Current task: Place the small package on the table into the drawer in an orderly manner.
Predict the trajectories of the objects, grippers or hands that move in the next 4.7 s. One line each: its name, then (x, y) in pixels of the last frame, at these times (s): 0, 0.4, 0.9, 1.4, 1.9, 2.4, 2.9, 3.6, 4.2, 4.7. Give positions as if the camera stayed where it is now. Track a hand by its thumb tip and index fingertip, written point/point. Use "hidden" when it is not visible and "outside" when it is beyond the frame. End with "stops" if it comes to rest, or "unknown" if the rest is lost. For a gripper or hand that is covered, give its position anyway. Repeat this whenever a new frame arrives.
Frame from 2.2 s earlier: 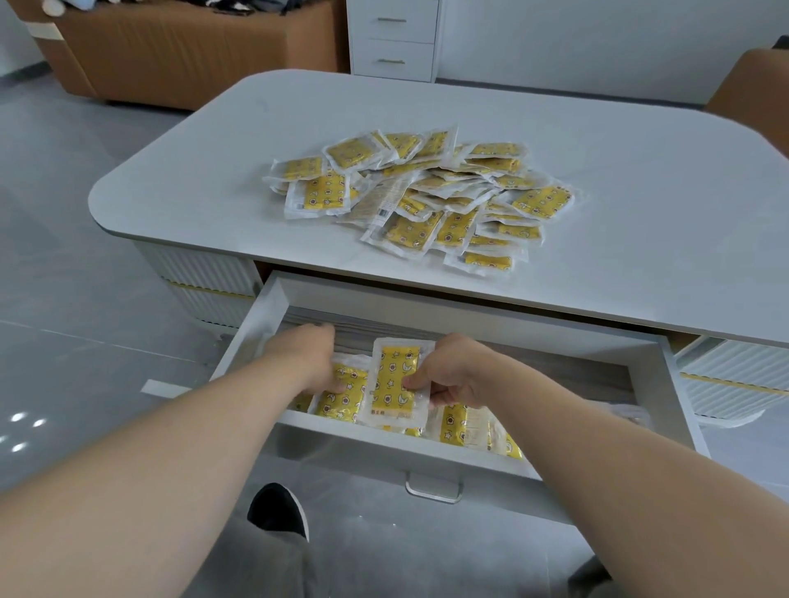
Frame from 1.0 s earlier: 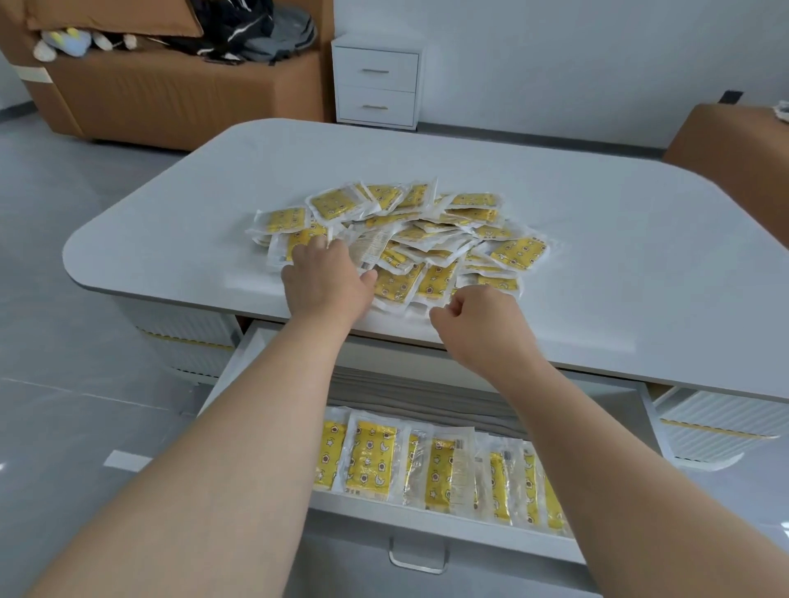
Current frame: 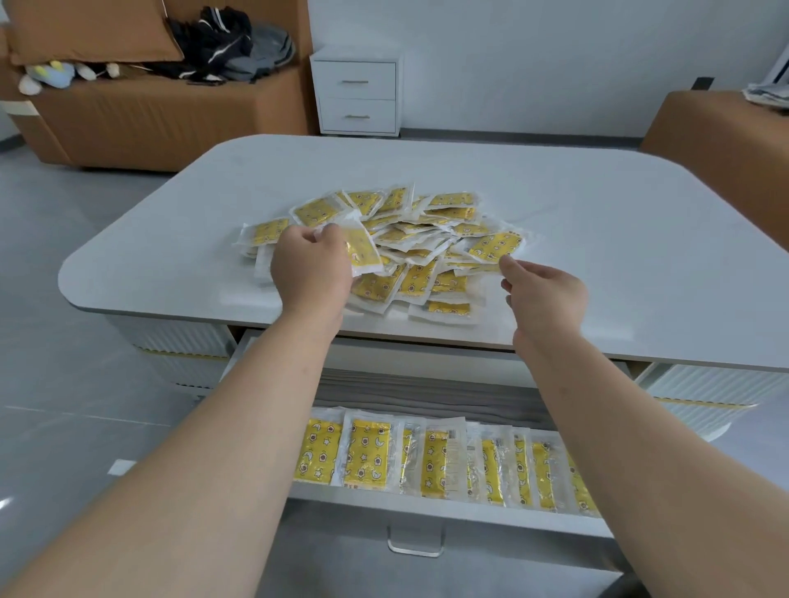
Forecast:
yellow packet in clear wrapper: (356, 248) (386, 264) (377, 302) (300, 372) (282, 406) (267, 434) (273, 437) stops
yellow packet in clear wrapper: (481, 268) (503, 286) (459, 319) (403, 389) (397, 399) (397, 408) (397, 443) (393, 459) stops
left hand: (330, 235)/(334, 246) (353, 240)/(364, 255) (379, 311)/(335, 282) (310, 373)/(292, 321) (251, 392)/(263, 394) (242, 421)/(233, 418) (271, 436)/(297, 381) (305, 405)/(323, 384) (380, 290)/(352, 274) (365, 304)/(337, 273)
right hand: (502, 259)/(506, 267) (542, 287)/(555, 277) (475, 290)/(482, 281) (396, 345)/(403, 341) (387, 361)/(391, 355) (388, 370)/(390, 365) (402, 413)/(396, 400) (376, 430)/(391, 397) (474, 297)/(470, 287) (467, 292)/(465, 292)

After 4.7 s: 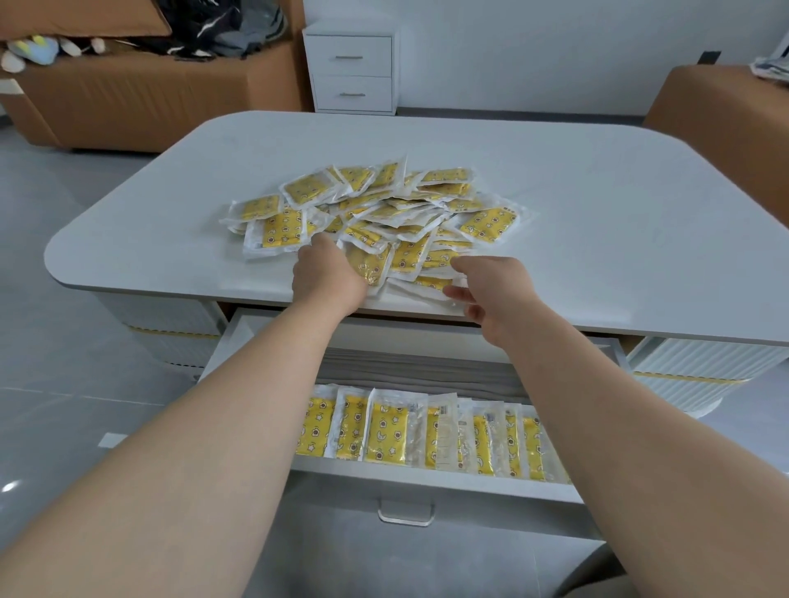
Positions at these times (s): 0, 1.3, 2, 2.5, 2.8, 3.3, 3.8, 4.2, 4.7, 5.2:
yellow packet in clear wrapper: (366, 264) (364, 301) (317, 355) (314, 379) (406, 378) (473, 426) (474, 440) stops
yellow packet in clear wrapper: (430, 285) (457, 300) (430, 422) (432, 430) stops
yellow packet in clear wrapper: (408, 255) (408, 255) (408, 255) (408, 255) (408, 255) (408, 255) (408, 255) (408, 255) (413, 260) (421, 297)
yellow packet in clear wrapper: hidden hidden (439, 271) (439, 271) (439, 271) (439, 271) (439, 271) (439, 271) (439, 271) (454, 295)
left hand: (355, 280)/(326, 249) (396, 283)/(382, 287) (322, 360)/(318, 358) (320, 388)/(309, 381) (411, 381)/(401, 375) (490, 436)/(466, 413) (490, 420)/(465, 372) (393, 278)/(406, 275) (383, 293)/(400, 285) (421, 310)/(412, 308)
right hand: (458, 265)/(456, 265) (468, 326)/(461, 300) (427, 425)/(443, 395) (429, 429)/(459, 386) (469, 380)/(486, 379) (563, 369)/(585, 383) (536, 340)/(562, 354) (497, 286)/(491, 290) (446, 266)/(453, 258) (454, 295)/(478, 275)

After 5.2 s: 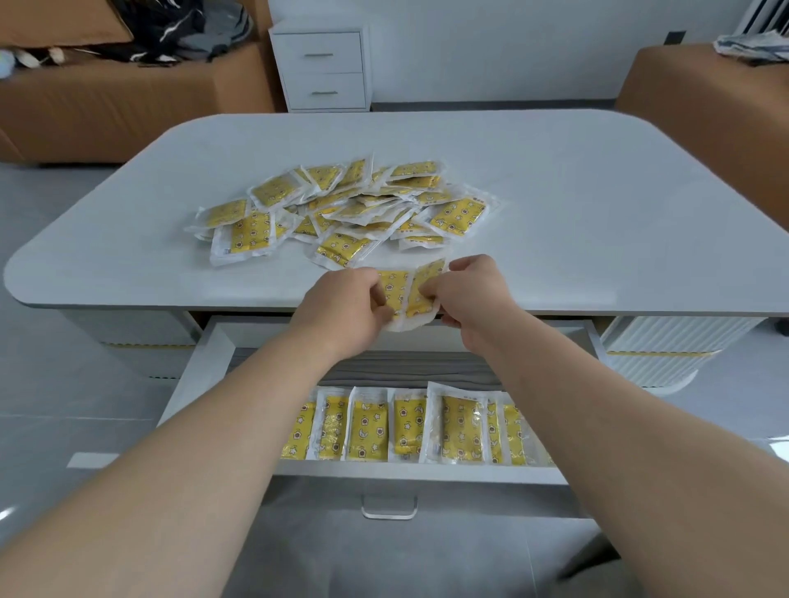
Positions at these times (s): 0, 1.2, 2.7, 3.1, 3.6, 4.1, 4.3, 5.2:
pile of yellow packets: (348, 210) (348, 210) (348, 210) (345, 203) (395, 216) (429, 219) (472, 233) (472, 233)
yellow packet in clear wrapper: (392, 292) (465, 348) (486, 433) stops
yellow packet in clear wrapper: (425, 289) (498, 429) hidden hidden (540, 435) stops
yellow packet in clear wrapper: hidden hidden hidden hidden hidden (289, 250) (289, 250) (262, 252)
yellow packet in clear wrapper: hidden hidden hidden hidden hidden (385, 305) (385, 304) (368, 287)
left hand: (391, 306)/(382, 304) (451, 348)/(450, 291) (323, 178)/(298, 183) (318, 202)/(290, 179) (396, 233)/(371, 204) (441, 246)/(411, 214) (437, 236)/(408, 199) (273, 289)/(267, 272)
right hand: (423, 288)/(446, 267) (522, 412)/(518, 391) (332, 267)/(356, 233) (320, 235)/(345, 196) (399, 259)/(410, 218) (442, 275)/(458, 233) (438, 271)/(459, 227) (382, 296)/(371, 323)

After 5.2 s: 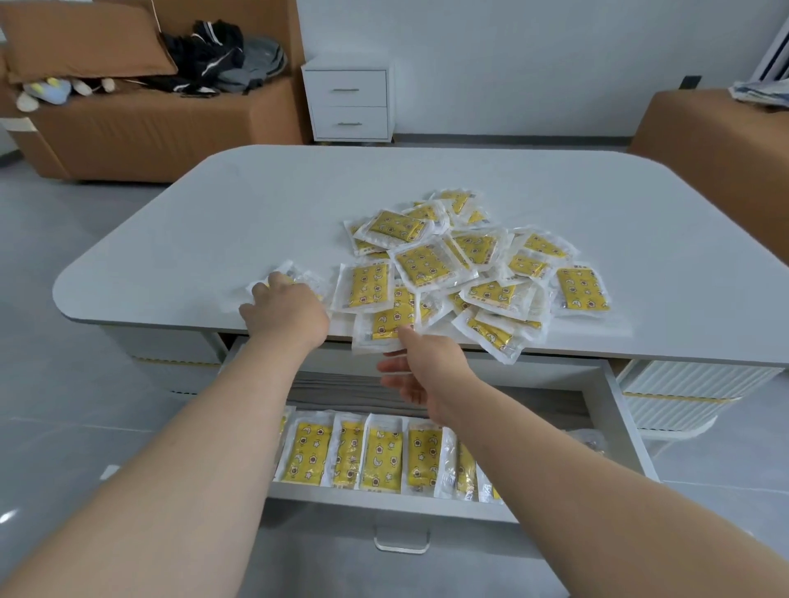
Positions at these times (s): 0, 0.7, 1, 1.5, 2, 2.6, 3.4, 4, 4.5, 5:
yellow packet in clear wrapper: (293, 281) (303, 303) (362, 258) (523, 368) (515, 442) (539, 453) (559, 473) (573, 489) stops
yellow packet in clear wrapper: (391, 318) (409, 325) (445, 300) (596, 352) (589, 459) (594, 481) (601, 481) stops
yellow packet in clear wrapper: (581, 289) (581, 289) (581, 289) (581, 289) (581, 289) (581, 289) (581, 289) (580, 286) (578, 315) (576, 276)
left hand: (301, 316)/(295, 298) (289, 303)/(285, 271) (340, 255)/(342, 218) (511, 351)/(508, 338) (496, 416)/(490, 400) (516, 436)/(515, 420) (537, 452)/(519, 412) (493, 341)/(488, 351) (404, 304)/(387, 289) (402, 301)/(392, 312)
right hand: (404, 328)/(392, 354) (437, 318)/(439, 326) (460, 319)/(485, 298) (578, 342)/(572, 330) (579, 439)/(585, 429) (593, 448)/(577, 424) (604, 428)/(596, 428) (583, 355)/(573, 288) (595, 361)/(589, 320) (615, 317)/(603, 279)

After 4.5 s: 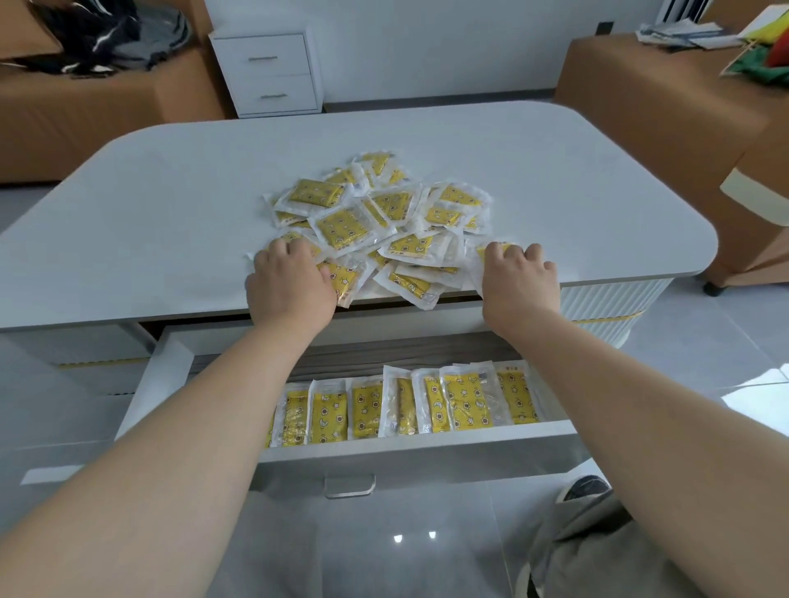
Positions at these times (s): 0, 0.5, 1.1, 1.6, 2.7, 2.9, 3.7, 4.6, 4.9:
yellow packet in clear wrapper: (286, 247) (300, 252) (271, 218) (319, 228) (385, 327) (384, 368) (403, 401) (398, 405) (398, 405)
yellow packet in clear wrapper: (493, 256) (481, 218) (417, 208) (400, 235) (459, 390) (447, 397) stops
left hand: (320, 265)/(303, 254) (320, 263)/(312, 276) (240, 219)/(250, 228) (295, 213)/(286, 215) (386, 310)/(381, 302) (387, 352)/(388, 339) (404, 375)/(381, 372) (390, 338)/(358, 350) (340, 278)/(347, 338)
right hand: (505, 294)/(498, 259) (509, 249)/(497, 216) (420, 221)/(421, 220) (416, 228)/(419, 218) (456, 377)/(451, 355) (443, 381)/(442, 353) (449, 376)/(443, 352) (417, 296)/(442, 334) (425, 287)/(416, 333)

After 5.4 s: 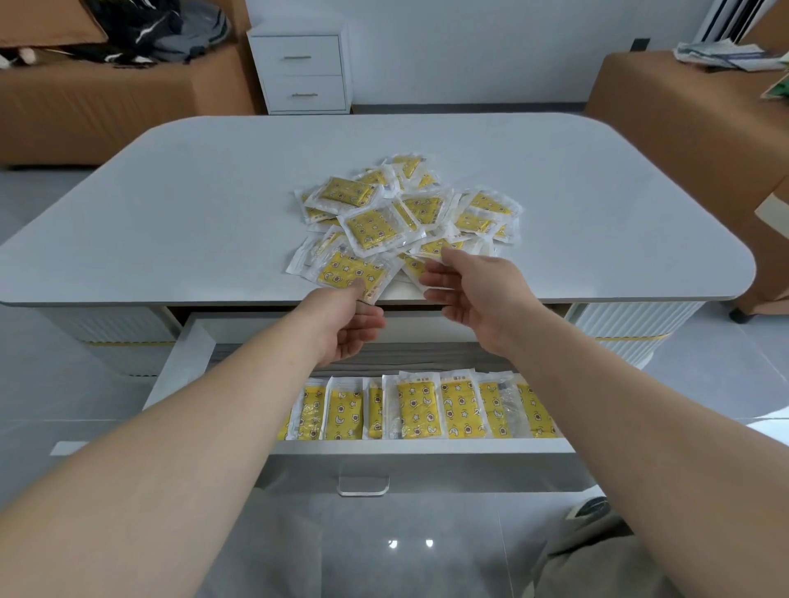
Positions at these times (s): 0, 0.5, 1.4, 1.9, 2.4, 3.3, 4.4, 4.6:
yellow packet in clear wrapper: (350, 274) (351, 273) (334, 238) (325, 304) (312, 355) (331, 398) stops
yellow packet in clear wrapper: (422, 271) (441, 253) (436, 251) (404, 289) (387, 387) (377, 403) stops
left hand: (363, 281)/(383, 318) (370, 292)/(381, 316) (344, 267)/(310, 261) (350, 313)/(326, 316) (336, 361)/(316, 325) (335, 402)/(332, 394) (348, 283)/(335, 276) (357, 255)/(349, 253)
right hand: (443, 254)/(427, 270) (464, 257)/(478, 262) (449, 289)/(464, 267) (407, 295)/(411, 275) (394, 392)/(400, 352) (396, 383)/(394, 361) (404, 286)/(407, 295) (434, 257)/(433, 266)

